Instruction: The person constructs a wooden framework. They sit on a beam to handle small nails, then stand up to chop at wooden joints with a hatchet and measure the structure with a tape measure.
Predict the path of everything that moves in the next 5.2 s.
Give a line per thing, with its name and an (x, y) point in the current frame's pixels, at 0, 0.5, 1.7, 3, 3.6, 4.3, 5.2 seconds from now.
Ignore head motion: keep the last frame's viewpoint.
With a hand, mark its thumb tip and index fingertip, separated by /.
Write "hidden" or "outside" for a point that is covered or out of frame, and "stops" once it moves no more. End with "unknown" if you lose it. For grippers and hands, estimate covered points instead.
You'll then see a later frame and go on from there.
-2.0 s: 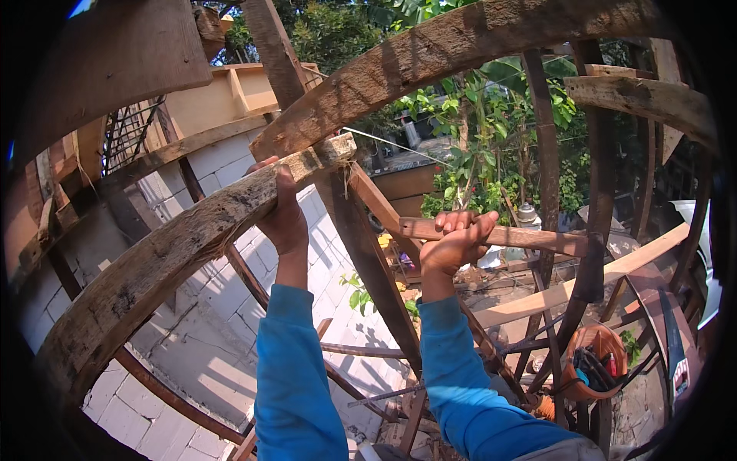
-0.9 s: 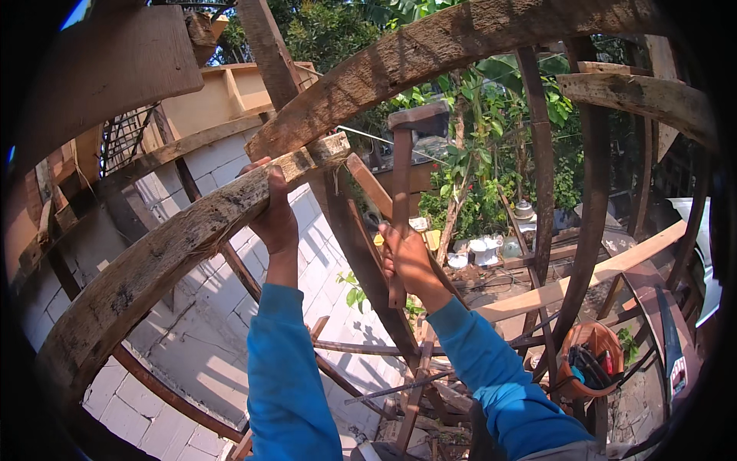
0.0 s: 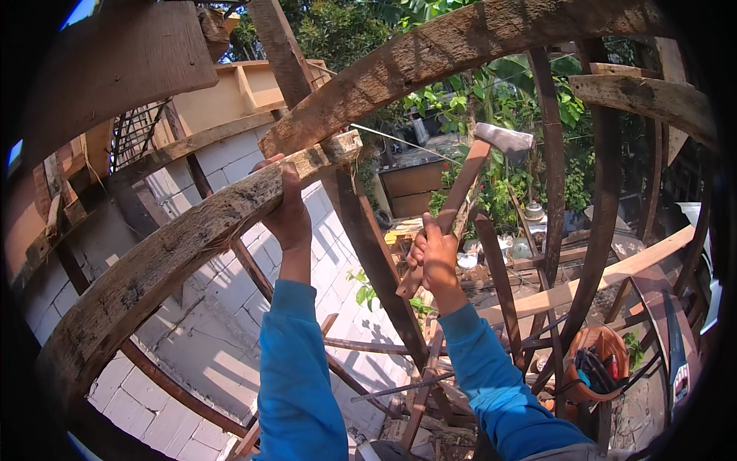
wooden-handled hatchet: (462, 190) (518, 190) (401, 222) (592, 389) stops
left hand: (292, 169)/(277, 163) (294, 166)/(281, 160) (292, 168)/(279, 162) (315, 165)/(292, 158) (310, 174)/(301, 165) (304, 188)/(292, 172) (301, 180)/(279, 159)
right hand: (429, 215)/(428, 236) (456, 214)/(447, 237) (396, 269)/(410, 283) (593, 388)/(587, 379) (550, 425)/(551, 426) (543, 417)/(543, 424) (526, 420)/(529, 418)

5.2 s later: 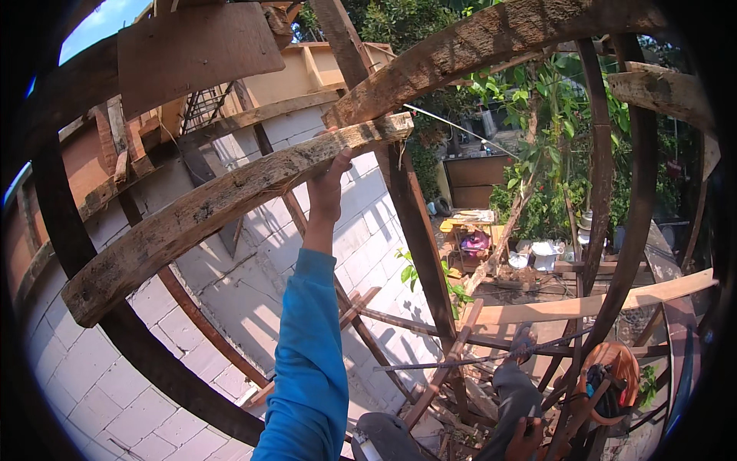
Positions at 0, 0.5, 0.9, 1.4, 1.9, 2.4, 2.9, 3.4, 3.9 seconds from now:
left hand: (350, 150)/(334, 132) (352, 151)/(337, 133) (349, 153)/(335, 133) (350, 152)/(335, 133) (350, 153)/(337, 134) (406, 298)/(399, 282) outside (436, 446)/(436, 448) (422, 443)/(423, 446)
right hand: (523, 420)/(528, 420) (526, 417)/(529, 419) (526, 419)/(526, 420) (528, 415)/(526, 416) (530, 419)/(527, 423) (527, 418)/(526, 426) (529, 423)/(528, 430) (469, 439)/(443, 415) (429, 432)/(393, 403)

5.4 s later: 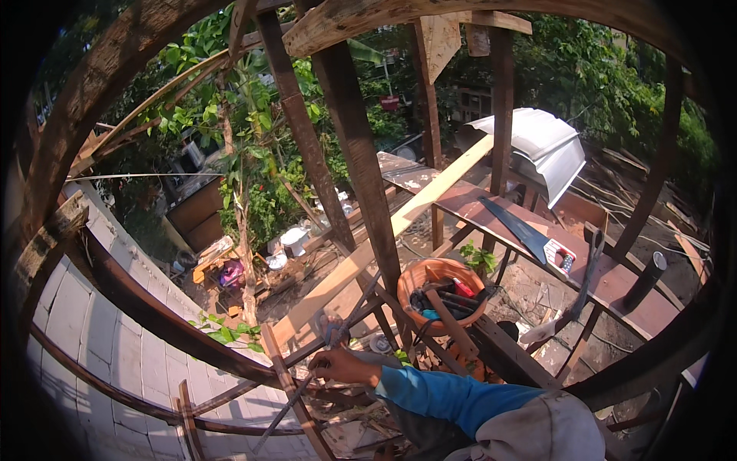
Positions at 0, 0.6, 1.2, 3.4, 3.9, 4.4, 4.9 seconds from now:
right hand: (314, 373)/(312, 368) (325, 369)/(324, 364) (329, 367)/(326, 363) (317, 370)/(317, 366) (313, 385)/(312, 382) (315, 383)/(314, 380) (322, 374)/(319, 367)

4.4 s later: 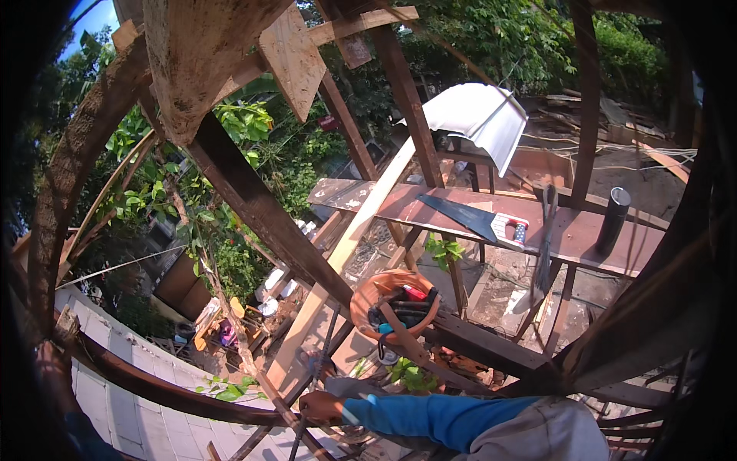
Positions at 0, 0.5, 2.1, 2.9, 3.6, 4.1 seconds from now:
left hand: (54, 352)/(43, 338) (60, 343)/(58, 339) (112, 407)/(106, 399) (307, 444)/(300, 438) unknown
right hand: (305, 413)/(304, 411) (303, 405)/(300, 399) (329, 400)/(327, 394) (327, 398)/(324, 391) (348, 424)/(321, 420) outside

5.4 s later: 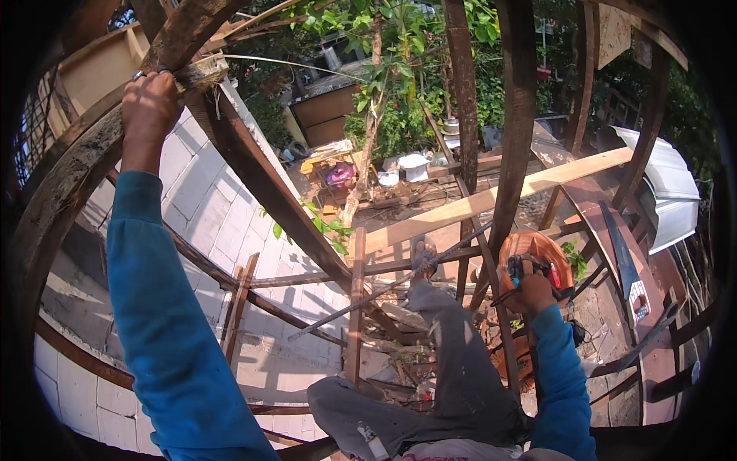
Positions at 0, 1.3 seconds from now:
turquoise tape measure: (515, 271) (428, 293)
left hand: (165, 90)/(165, 87) (409, 300)/(433, 289)
right hand: (511, 294)/(525, 288) (495, 268)/(476, 291)

